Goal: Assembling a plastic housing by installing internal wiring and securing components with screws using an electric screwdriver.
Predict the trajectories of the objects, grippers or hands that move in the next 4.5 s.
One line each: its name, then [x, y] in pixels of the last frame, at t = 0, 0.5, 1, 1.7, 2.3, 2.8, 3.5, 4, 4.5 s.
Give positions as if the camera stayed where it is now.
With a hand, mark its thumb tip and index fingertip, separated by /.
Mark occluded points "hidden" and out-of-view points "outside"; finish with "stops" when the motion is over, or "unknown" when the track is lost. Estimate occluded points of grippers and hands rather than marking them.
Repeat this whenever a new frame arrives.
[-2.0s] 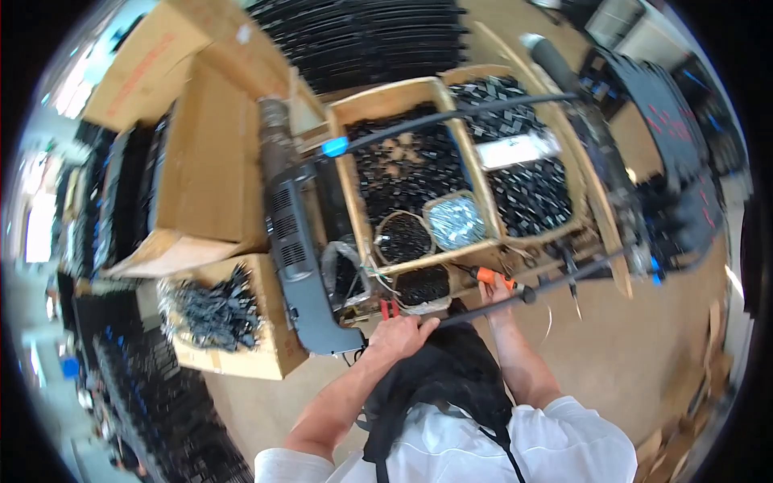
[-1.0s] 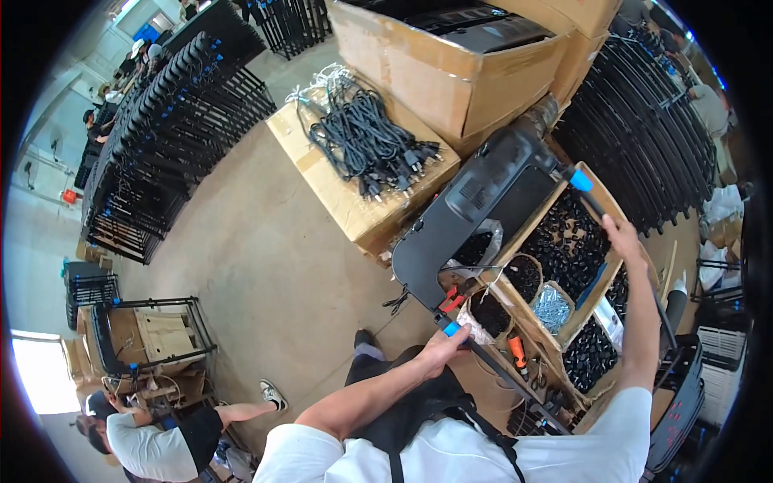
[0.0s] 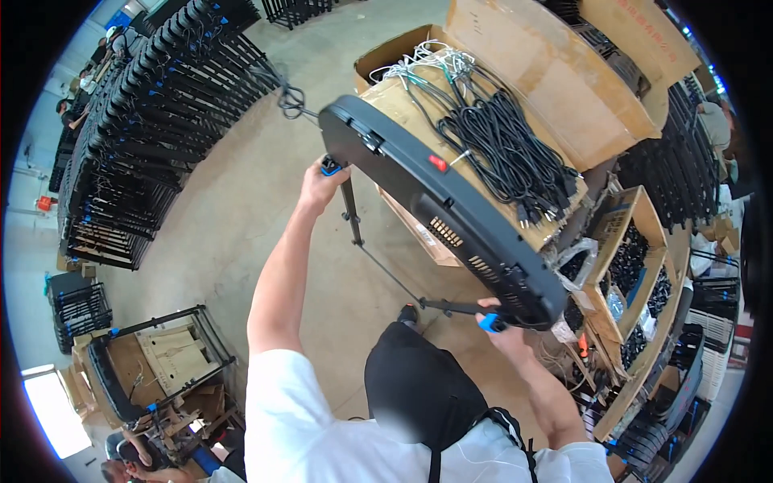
black tube frame with vented plastic housing: [441, 217] [438, 178] [538, 281] stops
black tube frame with blue clips: hidden hidden [635, 455] [627, 474] [586, 480] [637, 429] [626, 308] [615, 323] [558, 293]
left hand: [348, 171]/[346, 164] [352, 148]/[339, 143] [393, 310]/[389, 313] [612, 412]/[607, 410] outside [642, 408]/[636, 407] [540, 226]/[528, 224] [523, 217]/[512, 203] [527, 210]/[517, 191]
right hand: [479, 319]/[484, 308] [463, 298]/[467, 300] [550, 412]/[545, 417] [620, 466]/[611, 467] [551, 458]/[557, 445] [562, 477]/[562, 470] [634, 410]/[631, 409] [623, 404]/[620, 402] [594, 381]/[597, 384]

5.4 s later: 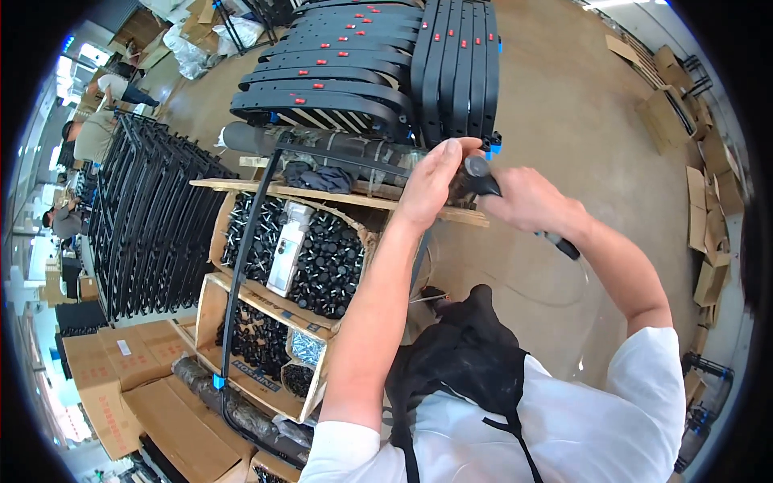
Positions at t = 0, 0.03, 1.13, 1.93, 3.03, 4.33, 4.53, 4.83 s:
black pneumatic drill with air hose: [489, 187] [486, 182] [476, 181] [249, 123] [258, 116] [196, 282] [201, 282] [204, 284]
left hand: [450, 151]/[465, 150] [458, 147]/[474, 149] [467, 153]/[474, 153] [238, 107]/[247, 106] [243, 103]/[254, 104] [180, 273]/[188, 269] [184, 275]/[193, 270] [187, 275]/[198, 271]
right hand: [489, 207]/[502, 203] [483, 200]/[497, 198] [483, 202]/[490, 201] [256, 135]/[267, 134] [269, 130]/[272, 130] [208, 290]/[221, 278] [213, 292]/[227, 278] [220, 291]/[228, 281]

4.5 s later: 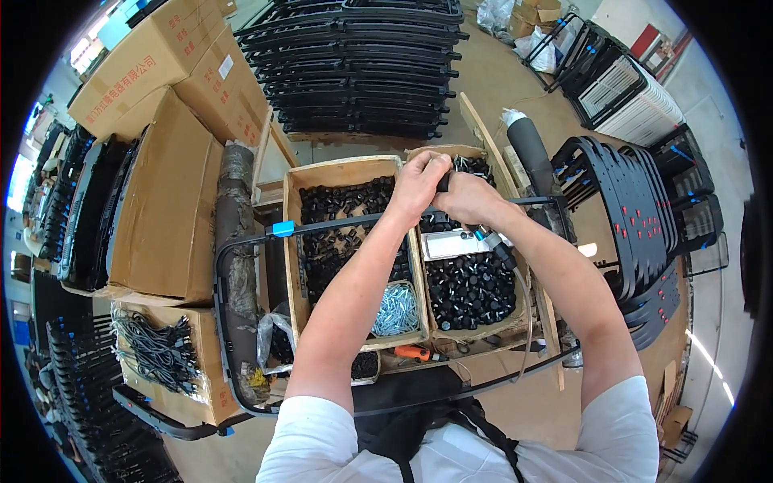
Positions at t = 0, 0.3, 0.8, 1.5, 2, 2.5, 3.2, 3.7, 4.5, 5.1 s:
black pneumatic drill with air hose: [452, 187] [446, 190] [459, 193] [485, 423] [473, 412] [464, 416] [473, 418] [390, 369] [298, 304] [300, 298]
left hand: [444, 157]/[450, 166] [441, 160]/[446, 170] [469, 168]/[472, 177] [489, 417]/[495, 412] [481, 402]/[488, 398] [461, 412]/[471, 402] [473, 412]/[481, 407] [382, 340]/[383, 337] [288, 277]/[288, 280] [291, 270]/[285, 278]
right hand: [437, 202]/[452, 210] [437, 209]/[447, 212] [459, 220]/[468, 214] [475, 435]/[489, 431] [473, 427]/[480, 418] [461, 431]/[470, 419] [465, 432]/[476, 423] [402, 395]/[408, 356] [309, 322]/[304, 287] [303, 316]/[305, 276]

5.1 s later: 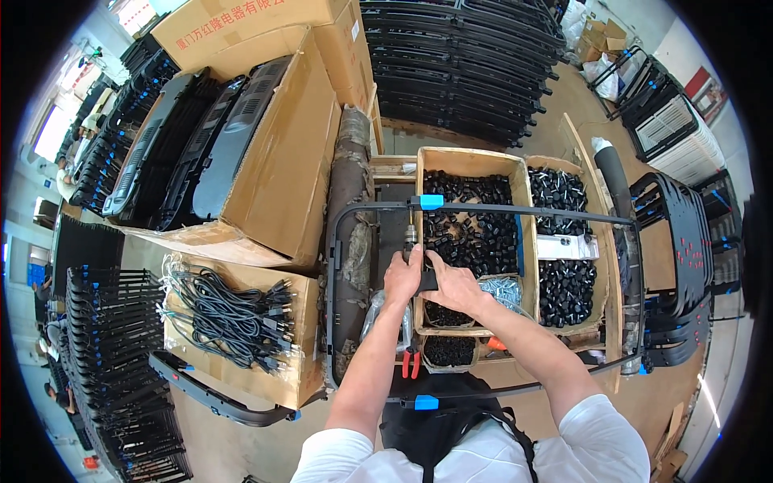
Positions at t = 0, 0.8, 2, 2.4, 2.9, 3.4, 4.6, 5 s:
black pneumatic drill with air hose: [422, 275] [420, 274] [435, 274] [436, 269] [436, 270] [436, 280] [412, 431] [411, 427]
left hand: [420, 245]/[399, 254] [426, 251]/[401, 256] [441, 254]/[416, 256] [442, 249]/[417, 250] [443, 250]/[417, 251] [442, 260]/[417, 261] [412, 416]/[407, 419] [412, 412]/[404, 412]
right hand: [424, 294]/[433, 254] [425, 297]/[428, 270] [445, 296]/[450, 264] [444, 291]/[451, 256] [444, 294]/[444, 268] [446, 303]/[446, 275] [418, 445]/[424, 426] [414, 444]/[424, 423]

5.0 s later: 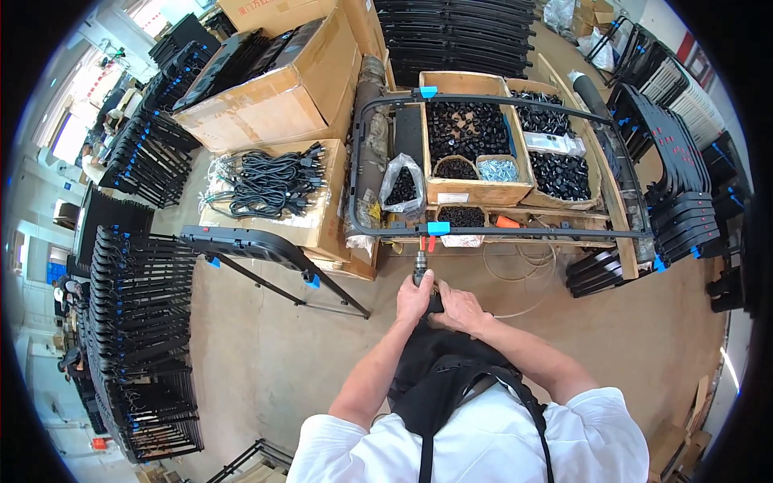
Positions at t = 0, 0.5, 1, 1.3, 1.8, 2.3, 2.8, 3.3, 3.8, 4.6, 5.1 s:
black pneumatic drill with air hose: [429, 296] [427, 292] [426, 298] [437, 302] [440, 300] [442, 298] [441, 291] [441, 295] [440, 317] [579, 246] [601, 218]
black threaded knob foot: hidden hidden hidden hidden hidden hidden hidden hidden hidden [546, 194] [577, 158]
left hand: [429, 272]/[422, 283] [428, 268]/[419, 277] [427, 274]/[421, 284] [439, 279]/[434, 292] [442, 276]/[435, 288] [444, 273]/[438, 286] [445, 267]/[434, 277] [446, 271]/[436, 281] [446, 297]/[443, 306] [548, 210]/[555, 209] [581, 159]/[581, 160]
right hand: [434, 317]/[442, 289] [433, 314]/[436, 290] [433, 319]/[435, 297] [445, 325]/[450, 301] [449, 321]/[455, 291] [448, 318]/[459, 291] [452, 313]/[460, 276] [453, 315]/[451, 292] [459, 334]/[458, 311] [584, 258]/[591, 244] [587, 200]/[589, 199]

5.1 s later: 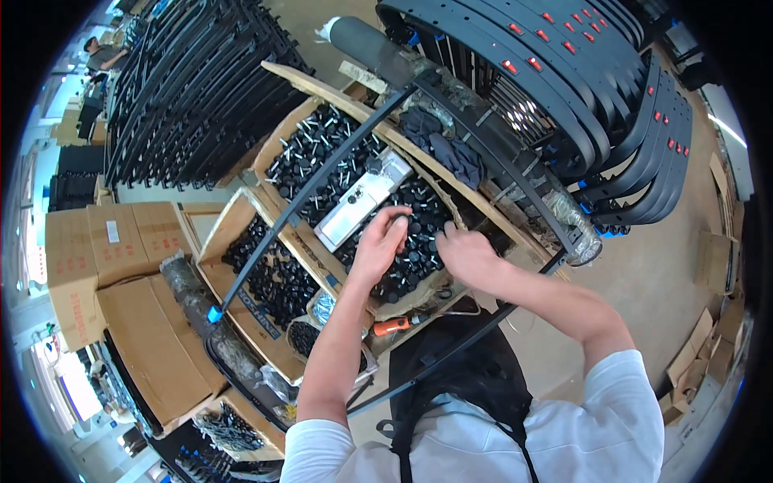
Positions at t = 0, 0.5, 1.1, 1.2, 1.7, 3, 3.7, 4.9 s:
black threaded knob foot: [397, 219] [381, 82] [399, 86] [392, 86] [398, 86] [394, 83] stops
black threaded knob foot: hidden [438, 259] [544, 267] [560, 262] [569, 266] [569, 262] stops
left hand: [402, 220]/[407, 210] [391, 79]/[387, 79] [395, 90]/[403, 78] [396, 88]/[404, 78] [394, 84]/[405, 76] [403, 83]/[404, 72] [401, 82]/[403, 72] [391, 75]/[362, 57]
right hand: [451, 257]/[453, 251] [438, 266]/[442, 254] [541, 279]/[536, 261] [560, 275]/[561, 258] [568, 277]/[569, 261] [565, 281]/[580, 267] [564, 283]/[584, 279] [559, 259]/[577, 265]

